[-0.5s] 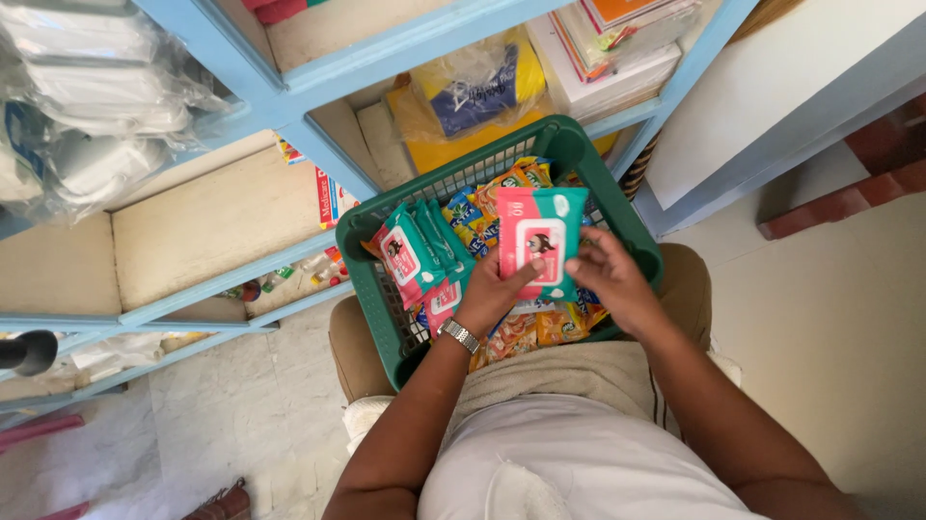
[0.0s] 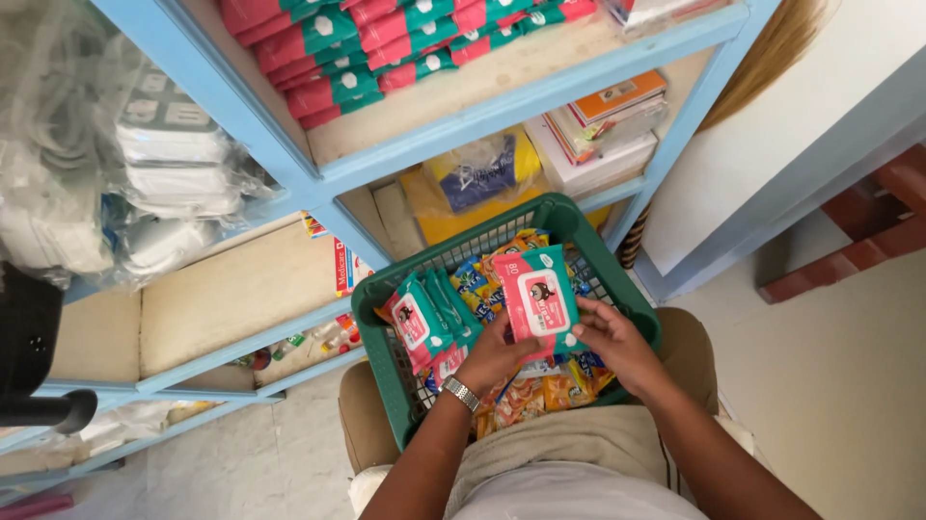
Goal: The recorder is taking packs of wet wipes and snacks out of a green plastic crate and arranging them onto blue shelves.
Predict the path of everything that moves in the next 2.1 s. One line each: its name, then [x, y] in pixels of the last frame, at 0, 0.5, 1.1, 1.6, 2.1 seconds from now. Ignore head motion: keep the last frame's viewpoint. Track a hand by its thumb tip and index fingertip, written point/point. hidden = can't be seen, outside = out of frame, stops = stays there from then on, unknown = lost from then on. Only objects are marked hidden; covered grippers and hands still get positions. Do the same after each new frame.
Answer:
pink and teal wet wipes pack: [540, 300] [541, 295] [543, 301] [561, 263] [596, 93]
left hand: [540, 343]/[537, 309] [538, 337]/[532, 307] [542, 343]/[528, 306] [543, 329]/[517, 260] [555, 193]/[531, 91]
right hand: [577, 327]/[572, 301] [579, 326]/[570, 318] [587, 325]/[580, 305] [604, 305]/[603, 274] [640, 171]/[648, 111]

